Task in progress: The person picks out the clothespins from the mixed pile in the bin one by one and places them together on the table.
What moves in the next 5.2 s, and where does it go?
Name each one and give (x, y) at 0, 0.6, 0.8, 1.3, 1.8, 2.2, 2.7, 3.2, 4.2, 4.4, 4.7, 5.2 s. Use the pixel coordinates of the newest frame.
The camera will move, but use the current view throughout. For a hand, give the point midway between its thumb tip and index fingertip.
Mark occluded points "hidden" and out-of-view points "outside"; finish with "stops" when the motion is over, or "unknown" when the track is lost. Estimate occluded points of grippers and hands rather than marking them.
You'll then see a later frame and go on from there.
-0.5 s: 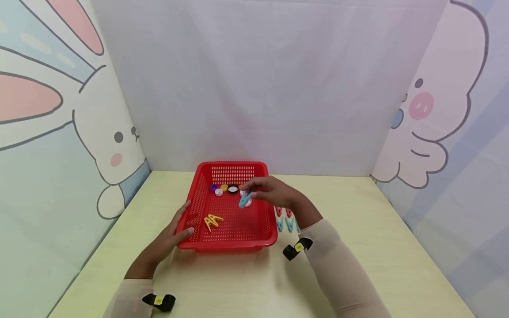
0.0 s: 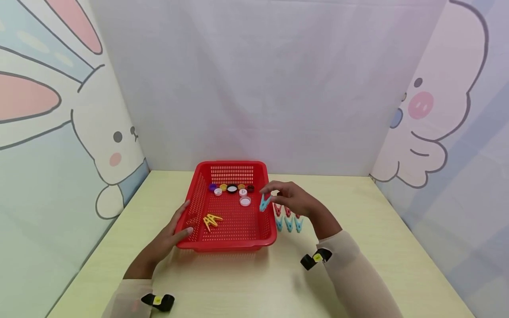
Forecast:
light blue clothespin: (264, 203) (279, 213) (284, 215) (288, 221) (284, 227) (281, 233) (280, 238) stops
right hand: (265, 200) (281, 209) (286, 212) (291, 216) (286, 226) (283, 232) (280, 235) (283, 230) (280, 241) stops

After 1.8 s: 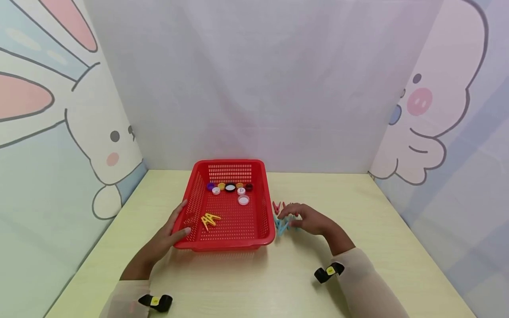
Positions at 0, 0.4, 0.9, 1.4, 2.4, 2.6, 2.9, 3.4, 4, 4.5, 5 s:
light blue clothespin: (283, 226) (280, 232) (278, 237) stops
right hand: (284, 225) (282, 231) (279, 234) (282, 228) (279, 240) (279, 241) (279, 243) (280, 241) (280, 241) (280, 241) (282, 232)

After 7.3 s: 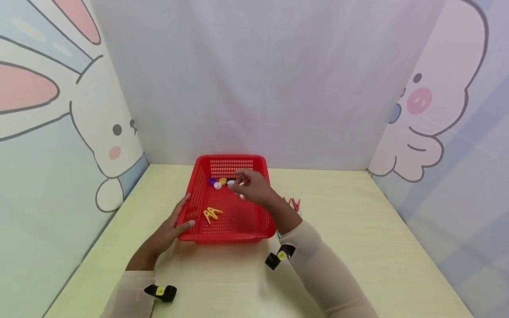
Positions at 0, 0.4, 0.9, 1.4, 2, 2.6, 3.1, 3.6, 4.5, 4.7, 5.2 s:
yellow clothespin: (215, 211) (215, 211) (215, 211) (215, 211) (215, 211) (213, 211) (220, 212) (222, 212) (225, 205) stops
right hand: (229, 182) (216, 187) (210, 197) (212, 206) (211, 213) (212, 217) (220, 212) (223, 209) (227, 207) (228, 204) (228, 202)

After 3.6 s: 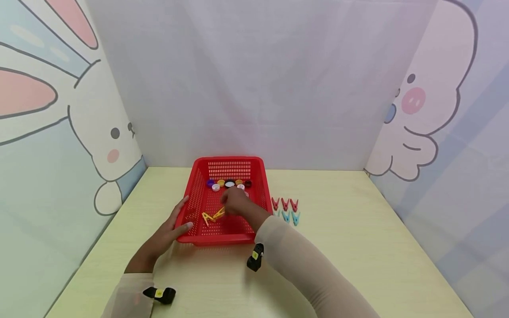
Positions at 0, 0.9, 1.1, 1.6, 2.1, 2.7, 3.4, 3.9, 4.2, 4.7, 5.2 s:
yellow clothespin: (220, 213) (223, 206) (224, 205) (223, 204) (234, 202) (252, 200) (277, 204) (288, 212) (292, 215) (290, 223) (288, 229)
right hand: (220, 210) (224, 207) (226, 205) (225, 203) (235, 200) (251, 196) (277, 200) (289, 208) (292, 212) (292, 219) (290, 225)

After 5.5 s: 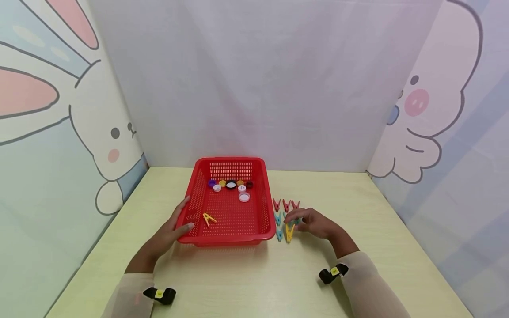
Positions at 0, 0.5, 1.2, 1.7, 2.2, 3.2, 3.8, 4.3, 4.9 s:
right hand: (291, 229) (292, 226) (296, 232) (291, 235) (290, 238) (291, 237) (290, 235) (290, 227) (282, 207)

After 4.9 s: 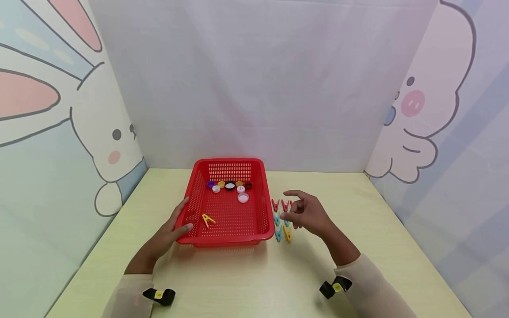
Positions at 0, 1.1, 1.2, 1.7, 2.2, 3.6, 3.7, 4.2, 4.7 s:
right hand: (282, 207) (244, 180) (241, 179) (230, 174) (213, 179) (205, 211) (205, 213) (205, 220) (206, 225)

